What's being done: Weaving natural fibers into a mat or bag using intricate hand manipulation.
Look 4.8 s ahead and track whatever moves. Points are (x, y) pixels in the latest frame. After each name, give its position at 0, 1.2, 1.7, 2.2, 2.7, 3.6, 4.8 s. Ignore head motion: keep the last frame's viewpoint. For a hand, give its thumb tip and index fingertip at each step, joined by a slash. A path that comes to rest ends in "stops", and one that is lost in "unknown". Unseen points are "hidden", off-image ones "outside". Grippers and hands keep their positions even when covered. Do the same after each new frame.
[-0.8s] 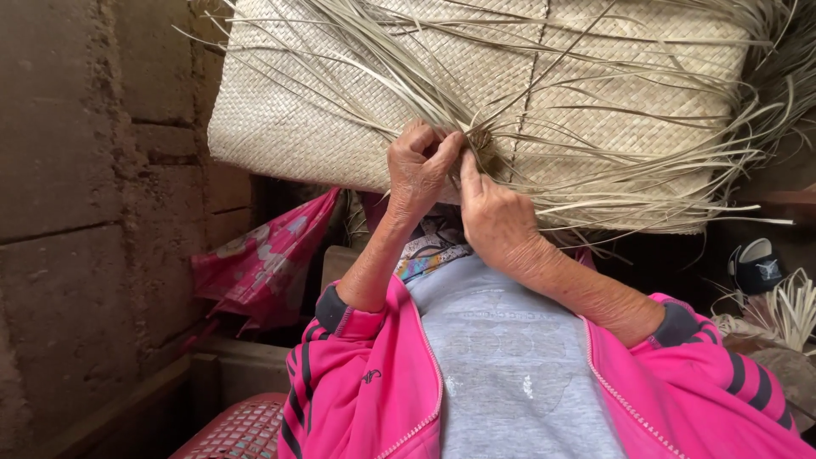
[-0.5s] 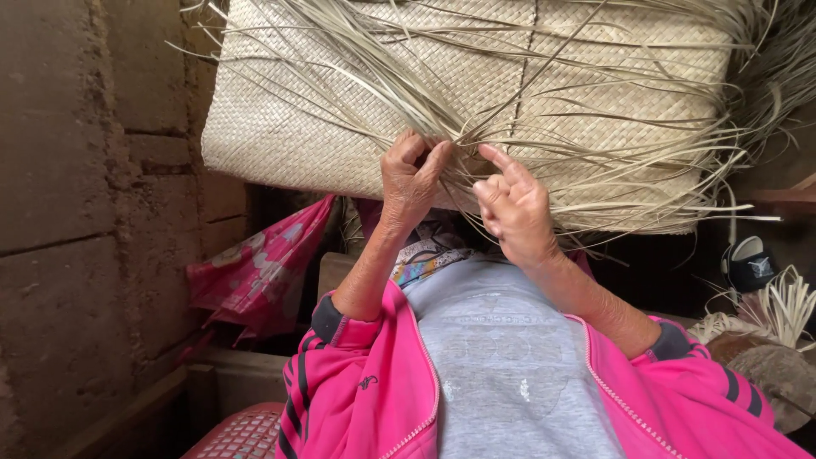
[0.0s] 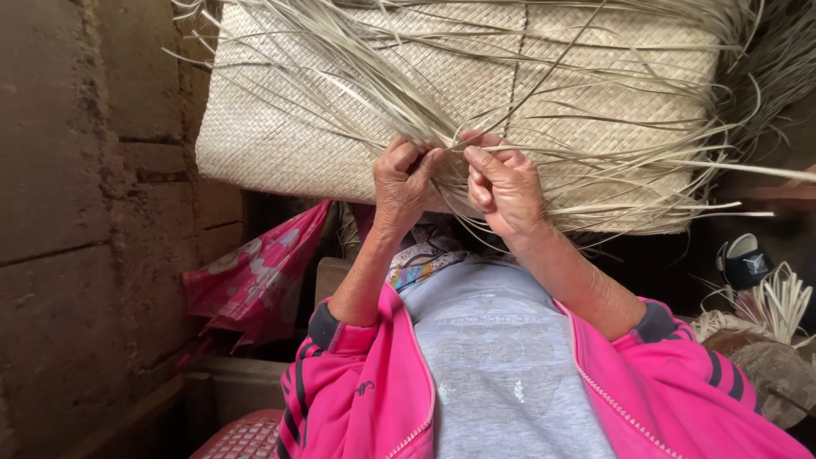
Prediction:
small weaving with long loose straw fibers: (451, 145) (438, 155) (450, 148) (438, 153) (435, 157) (434, 157) (426, 152)
left hand: (440, 151)/(433, 160) (424, 156)/(420, 162) (430, 149)/(424, 156) (433, 153)/(427, 162) (428, 161)/(425, 157) (423, 161)/(427, 170) (431, 161)/(434, 163)

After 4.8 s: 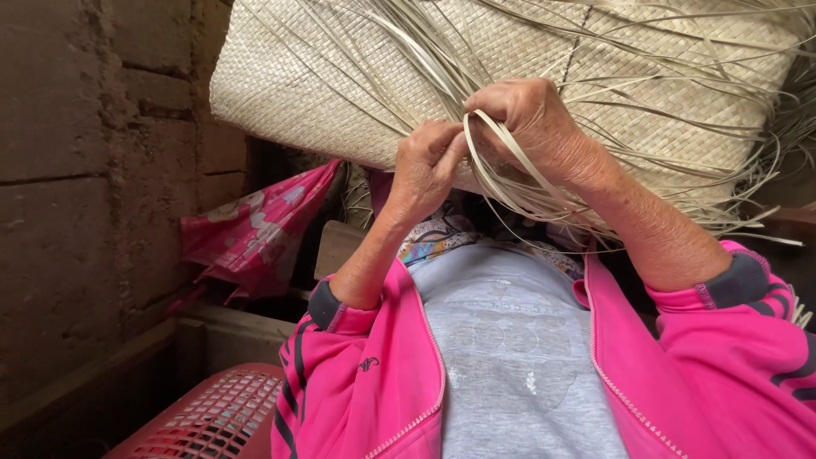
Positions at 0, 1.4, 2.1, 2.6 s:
right hand: (461, 122)/(469, 125) (481, 147)/(480, 148) (479, 134)/(479, 139) (471, 136)/(481, 127)

